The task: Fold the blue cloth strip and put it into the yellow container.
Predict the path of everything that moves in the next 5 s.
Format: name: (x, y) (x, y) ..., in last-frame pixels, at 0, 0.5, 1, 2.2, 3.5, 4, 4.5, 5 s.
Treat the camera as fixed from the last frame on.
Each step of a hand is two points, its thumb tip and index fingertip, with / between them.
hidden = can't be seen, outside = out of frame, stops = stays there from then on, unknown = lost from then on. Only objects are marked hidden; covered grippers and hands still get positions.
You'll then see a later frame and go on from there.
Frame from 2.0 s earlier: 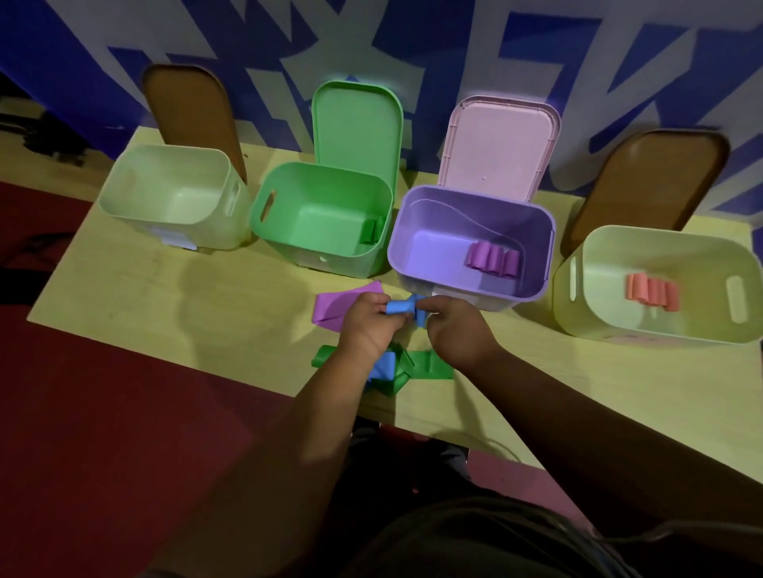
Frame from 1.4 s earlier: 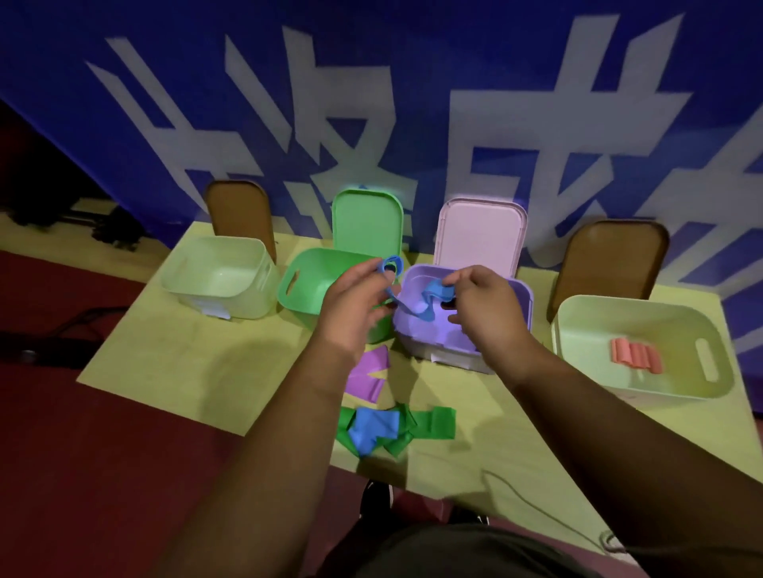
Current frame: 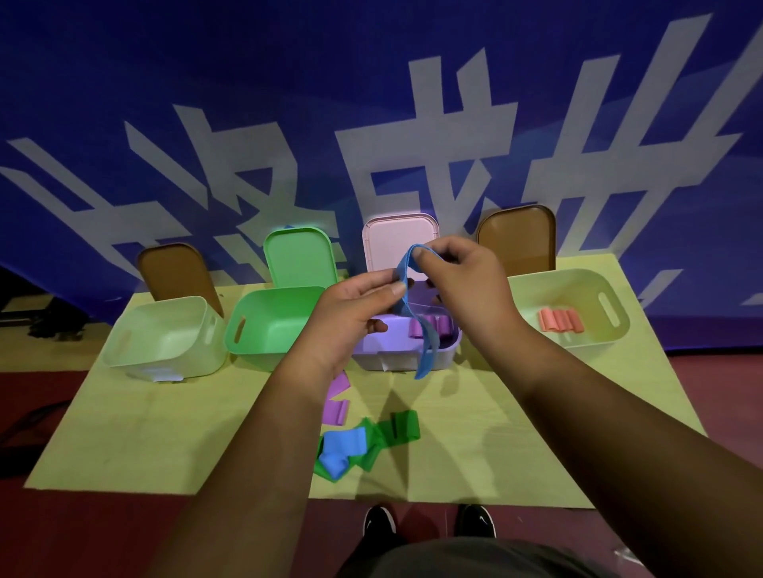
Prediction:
blue cloth strip: (415, 312) (412, 305) (427, 304) (384, 260) (417, 271) (457, 268) (481, 279) (462, 257)
left hand: (398, 288)/(402, 275) (396, 278)/(407, 286) (397, 281)/(400, 277) (396, 213)/(394, 200) (382, 252)/(393, 249) (436, 269)/(440, 258) (457, 245)/(469, 228) (450, 209)/(463, 194)
right hand: (416, 247)/(416, 257) (413, 259)/(413, 262) (418, 260)/(422, 257) (452, 234)/(449, 227) (484, 229)/(461, 227) (476, 229)/(455, 230) (491, 226)/(475, 234) (485, 233)/(457, 207)

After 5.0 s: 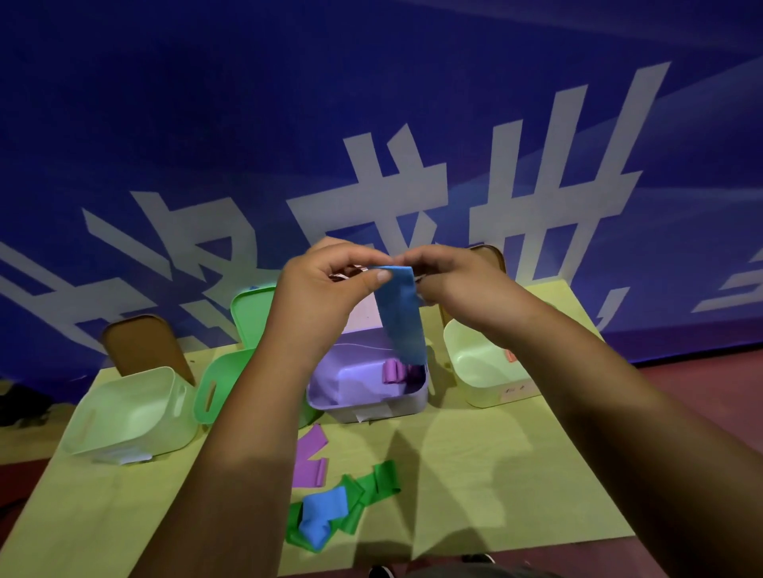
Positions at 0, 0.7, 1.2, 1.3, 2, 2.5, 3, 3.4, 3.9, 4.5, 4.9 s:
blue cloth strip: (401, 312) (371, 166) outside outside outside outside outside outside outside (221, 80) (199, 183)
left hand: (383, 271)/(391, 258) (314, 27)/(311, 10) outside unknown
right hand: (421, 287)/(390, 268) (361, 44)/(345, 52) outside outside outside outside outside outside outside outside (159, 67)/(147, 61)

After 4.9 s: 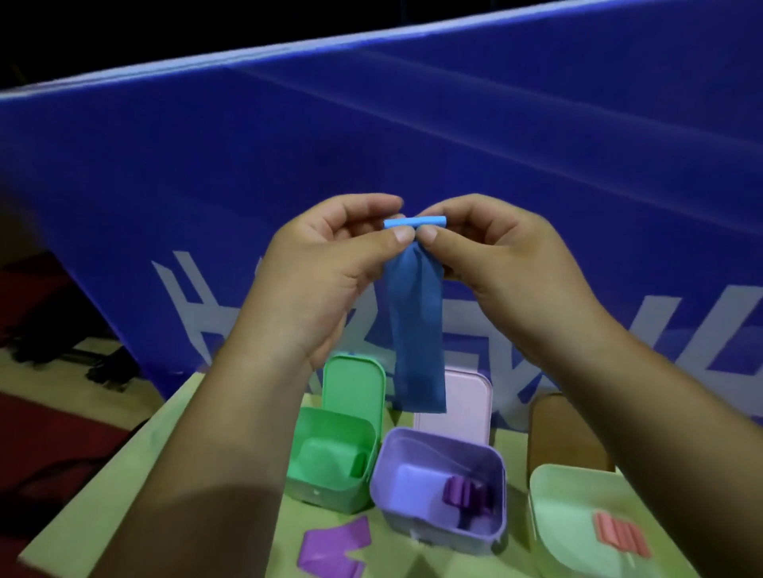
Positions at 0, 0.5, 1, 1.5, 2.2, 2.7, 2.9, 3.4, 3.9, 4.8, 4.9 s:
blue cloth strip: (416, 315) (340, 363) (283, 381) (268, 381) (261, 374) (274, 371) (284, 377) (298, 375) (307, 380) (362, 396) (371, 394)
left hand: (400, 239)/(396, 215) (327, 312)/(329, 293) (285, 338)/(287, 318) (266, 335)/(267, 320) (259, 324)/(263, 305) (272, 326)/(272, 310) (287, 333)/(288, 317) (296, 334)/(300, 320) (313, 346)/(315, 330) (351, 352)/(358, 345) (360, 352)/(367, 345)
right hand: (427, 232)/(418, 224) (357, 300)/(352, 296) (315, 328)/(310, 316) (309, 334)/(298, 334) (284, 330)/(288, 321) (304, 324)/(297, 312) (308, 329)/(304, 315) (324, 329)/(325, 327) (333, 337)/(326, 334) (374, 357)/(371, 342) (385, 357)/(384, 337)

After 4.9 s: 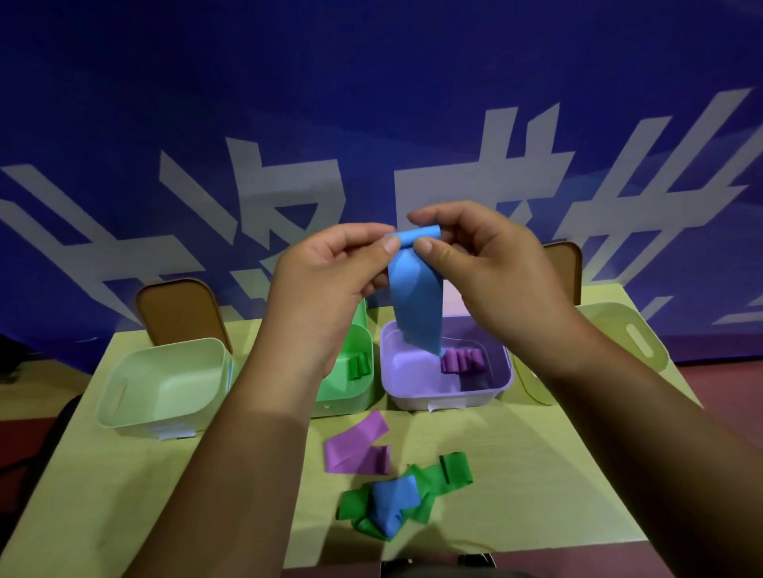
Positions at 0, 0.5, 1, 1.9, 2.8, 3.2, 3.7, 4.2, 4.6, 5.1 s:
blue cloth strip: (416, 288) (447, 281) (473, 280) (483, 250) (480, 265) (473, 266) (468, 266) (479, 259) (469, 267) (482, 296)
left hand: (390, 242)/(392, 231) (419, 239)/(415, 216) (453, 240)/(453, 210) (454, 216)/(447, 204) (446, 226)/(448, 202) (455, 232)/(450, 198) (445, 228)/(445, 206) (454, 221)/(447, 212) (441, 238)/(443, 214) (454, 262)/(457, 243)
right hand: (426, 239)/(416, 216) (455, 230)/(446, 214) (498, 223)/(483, 212) (494, 225)/(515, 206) (501, 244)/(471, 220) (484, 215)/(474, 223) (475, 225)/(472, 216) (481, 221)/(483, 209) (476, 222)/(466, 224) (490, 256)/(488, 235)

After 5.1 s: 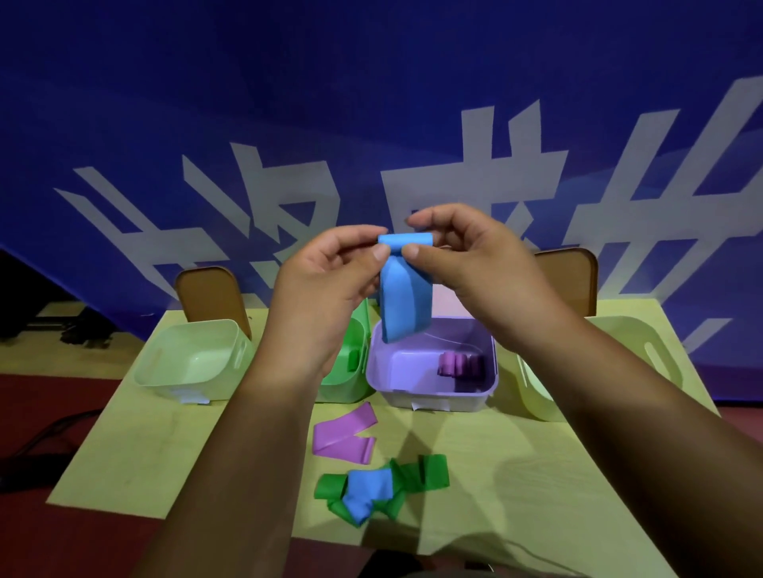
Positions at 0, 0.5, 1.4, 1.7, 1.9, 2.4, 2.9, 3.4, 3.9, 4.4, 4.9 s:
blue cloth strip: (405, 286) (420, 314) (422, 312) (412, 324) (414, 322) (398, 298) (408, 263) (410, 236) (410, 256) (416, 276) (411, 264)
left hand: (380, 252)/(382, 234) (392, 286)/(393, 275) (408, 298)/(397, 268) (398, 310)/(391, 274) (396, 308)/(391, 271) (392, 289)/(382, 246) (429, 279)/(404, 221) (414, 247)/(419, 209) (415, 269)/(422, 230) (425, 291)/(437, 259) (414, 276)/(418, 255)
right hand: (411, 248)/(413, 228) (430, 277)/(425, 261) (439, 277)/(428, 270) (431, 298)/(420, 282) (429, 300)/(420, 284) (422, 274)/(418, 280) (426, 256)/(419, 261) (427, 231)/(398, 242) (426, 249)/(388, 265) (437, 265)/(402, 275) (427, 258)/(395, 268)

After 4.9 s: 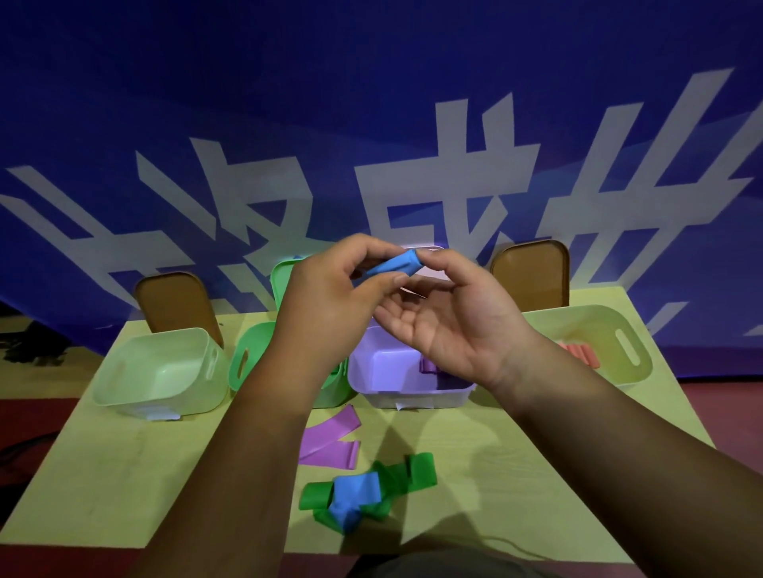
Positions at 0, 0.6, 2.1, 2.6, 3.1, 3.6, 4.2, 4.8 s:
blue cloth strip: (393, 265) (385, 259) (252, 355) (167, 349) (210, 365) (216, 367) hidden hidden
left hand: (397, 277)/(401, 255) (387, 266)/(388, 243) (249, 370)/(253, 349) (163, 359)/(163, 350) (205, 370)/(204, 370) (219, 366)/(206, 371) (200, 361)/(206, 370) (309, 433)/(314, 444)
right hand: (410, 258)/(376, 269) (401, 249)/(376, 255) (256, 345)/(255, 353) (187, 344)/(186, 352) (202, 354)/(208, 356) (204, 355)/(209, 358) (234, 367)/(232, 375) (326, 427)/(322, 436)

